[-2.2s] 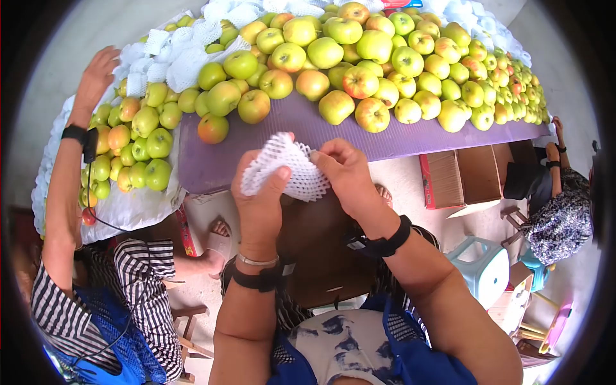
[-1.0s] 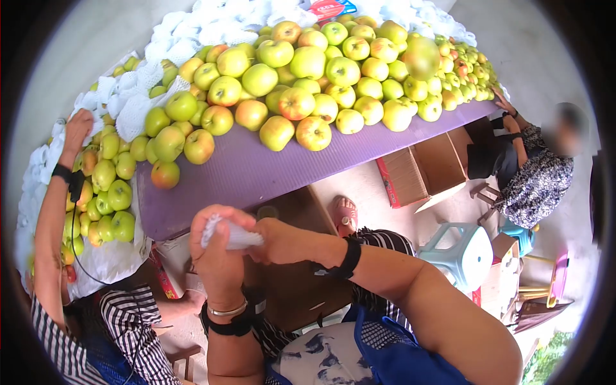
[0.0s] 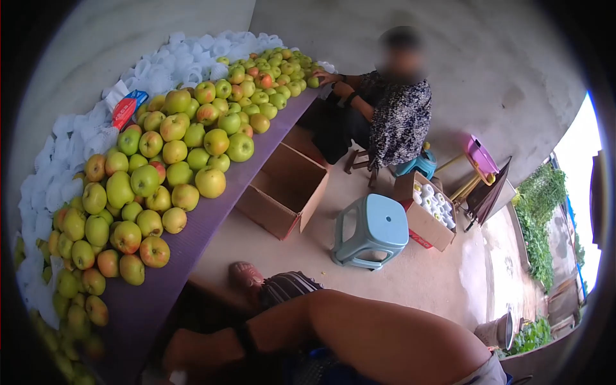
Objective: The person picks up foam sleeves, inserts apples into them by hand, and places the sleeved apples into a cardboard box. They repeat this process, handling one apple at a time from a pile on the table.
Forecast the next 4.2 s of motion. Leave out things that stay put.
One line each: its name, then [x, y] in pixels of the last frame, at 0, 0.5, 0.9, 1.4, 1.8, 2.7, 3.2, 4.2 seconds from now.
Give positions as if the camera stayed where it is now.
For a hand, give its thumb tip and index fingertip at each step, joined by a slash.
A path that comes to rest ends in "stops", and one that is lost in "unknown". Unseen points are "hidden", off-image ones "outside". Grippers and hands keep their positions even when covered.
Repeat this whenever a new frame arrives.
white foam net sleeve: [178, 377] [152, 351] [154, 359] [141, 365] [126, 348] [112, 367] [117, 358] [117, 345]
red-blushed yellow apple: [126, 237] [126, 237] [126, 237] [126, 237] [126, 237] [106, 300] [127, 366] [131, 332]
left hand: outside [119, 381]/[111, 348] [140, 376]/[138, 360] [124, 380]/[119, 367] [121, 371]/[116, 361] [115, 382]/[111, 377] [119, 366]/[117, 366] [139, 362]/[135, 359]
right hand: [183, 375]/[181, 368] [174, 359]/[171, 347] [171, 356]/[166, 344] [155, 345]/[148, 329] [137, 252]/[121, 224] [109, 299]/[96, 290] [141, 379]/[111, 354] [139, 349]/[124, 322]

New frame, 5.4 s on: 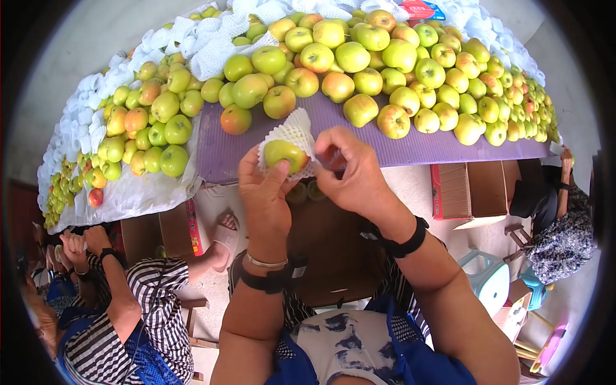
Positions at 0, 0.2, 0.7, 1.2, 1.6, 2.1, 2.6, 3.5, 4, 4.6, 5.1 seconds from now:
white foam net sleeve: [292, 135] [292, 143] [299, 140] [290, 145] [286, 144] [308, 162] [313, 164] [289, 154] [288, 148] [295, 169] [302, 168]
red-blushed yellow apple: [286, 156] [302, 160] [318, 150] [293, 163] [283, 159] [301, 170] [305, 171] [291, 162] [286, 156] [301, 167] [298, 164]
left hand: [282, 162]/[270, 144] [291, 165]/[279, 144] [295, 171]/[289, 159] [293, 167]/[280, 143] [279, 164]/[273, 139] [294, 168]/[299, 146] [288, 165]/[303, 148] [284, 168]/[279, 145] [255, 165]/[278, 140] [261, 163]/[290, 139] [265, 163]/[294, 144]
right hand: [316, 167]/[319, 140] [305, 176]/[304, 130] [310, 170]/[316, 124] [311, 168]/[305, 145] [301, 177]/[296, 162] [334, 136]/[338, 131] [328, 143]/[329, 139] [297, 179]/[288, 166] [283, 192]/[278, 182] [317, 152]/[319, 141] [328, 139]/[324, 143]

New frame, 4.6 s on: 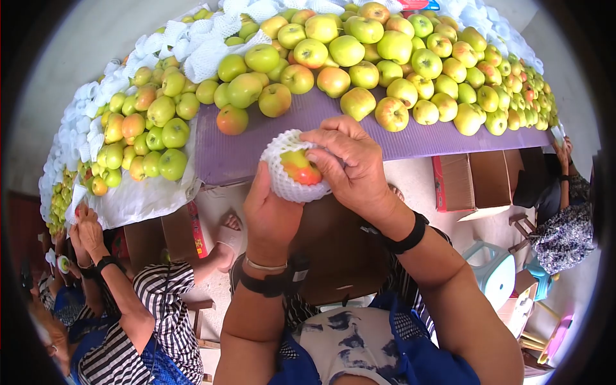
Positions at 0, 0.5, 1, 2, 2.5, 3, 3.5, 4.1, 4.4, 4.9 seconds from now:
white foam net sleeve: [292, 168] [299, 166] [301, 190] [327, 210] [340, 186] hidden hidden hidden [341, 181] [341, 181]
red-blushed yellow apple: [298, 166] [295, 163] [301, 189] [329, 206] [340, 184] hidden hidden hidden [341, 180] [341, 180]
left hand: [258, 163]/[286, 138] [262, 163]/[290, 142] [267, 164]/[299, 155] [235, 181]/[266, 195] [265, 192]/[279, 207] [285, 196]/[297, 209] [295, 201]/[302, 209] [229, 184]/[222, 170] [240, 179]/[242, 170] [225, 177]/[232, 173]
right hand: [314, 150]/[316, 138] [325, 136]/[321, 140] [320, 178]/[303, 156] [330, 214]/[329, 203] [337, 188]/[344, 175] [334, 180]/[339, 169] [333, 195]/[338, 187] [272, 195]/[275, 181] [197, 74]/[201, 68] [194, 34]/[201, 29]

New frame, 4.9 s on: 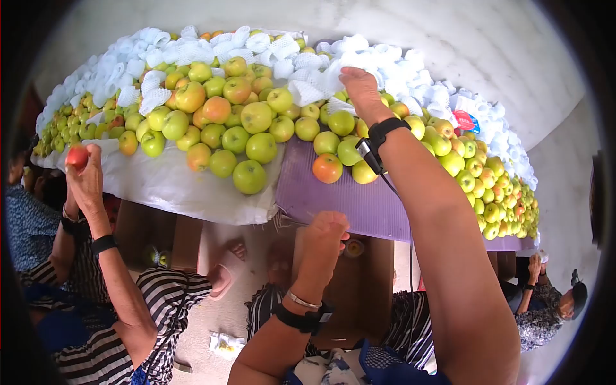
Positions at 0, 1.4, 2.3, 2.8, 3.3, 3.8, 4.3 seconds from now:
white foam net sleeve: [332, 79] [407, 247] [407, 228] [405, 219] [389, 241] [402, 252] [390, 254]
left hand: [342, 220]/[345, 219] [391, 231]/[397, 231] [381, 224]/[380, 224] [385, 223]/[382, 220] [373, 222]/[371, 219] [410, 238]/[410, 228] [408, 235]/[409, 233]
right hand: [337, 75]/[338, 73] [421, 236]/[423, 235] [425, 228]/[431, 219] [409, 236]/[421, 221] [415, 244]/[432, 219] [395, 270]/[382, 266] [373, 269]/[370, 261]

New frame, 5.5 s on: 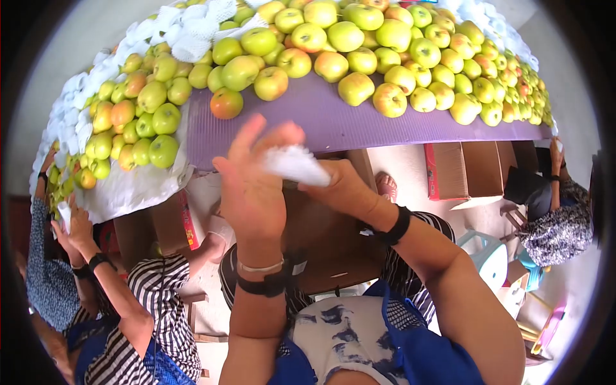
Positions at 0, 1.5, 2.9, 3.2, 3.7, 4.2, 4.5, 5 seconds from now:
white foam net sleeve: [296, 166] [299, 153] [282, 129] [279, 126] [287, 118] [306, 124] [308, 131] [305, 123]
yellow-green apple: [390, 100] [390, 100] [357, 123] [354, 126] [320, 167] [338, 133] [329, 149] [323, 135]
left hand: [210, 153]/[260, 134] [260, 151]/[270, 146] [258, 144]/[256, 137] [269, 138]/[264, 138] [286, 133]/[275, 140] [302, 139]/[297, 137] [297, 136]/[295, 130] [310, 149]/[307, 146]
right hand: [301, 187]/[305, 179] [356, 139]/[360, 134] [355, 137]/[365, 104] [355, 137]/[361, 103] [344, 183]/[309, 139] [359, 137]/[324, 121] [341, 156]/[320, 132] [325, 154]/[330, 111]

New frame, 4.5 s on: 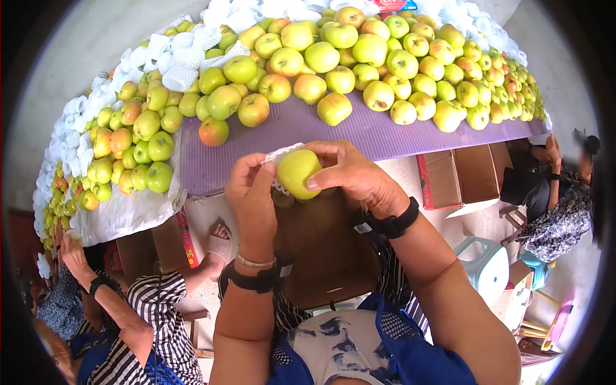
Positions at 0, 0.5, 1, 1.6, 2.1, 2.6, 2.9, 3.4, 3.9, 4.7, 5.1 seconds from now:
white foam net sleeve: [279, 158] [277, 150] [281, 158] [287, 162] [279, 155] [288, 168] [291, 167] [299, 165] [276, 170] [258, 165] [281, 171]
yellow-green apple: [300, 173] [298, 159] [292, 168] [288, 164] [276, 168] [283, 173] [286, 172] [294, 175] [276, 176] [258, 165] [285, 172]
left hand: [270, 163]/[269, 158] [282, 175]/[279, 172] [295, 176]/[279, 157] [280, 173]/[268, 152] [272, 175]/[260, 150] [272, 176]/[268, 151] [276, 174]/[275, 153] [283, 177]/[279, 152] [276, 174]/[267, 152] [229, 175]/[254, 146] [245, 177]/[269, 145]
right hand: [308, 180]/[292, 158] [298, 178]/[303, 136] [296, 183]/[297, 143] [310, 149]/[307, 143] [297, 181]/[297, 165] [312, 149]/[319, 141] [314, 147]/[317, 148] [304, 156]/[305, 144] [292, 173]/[282, 160] [277, 207]/[277, 194] [301, 158]/[299, 138]

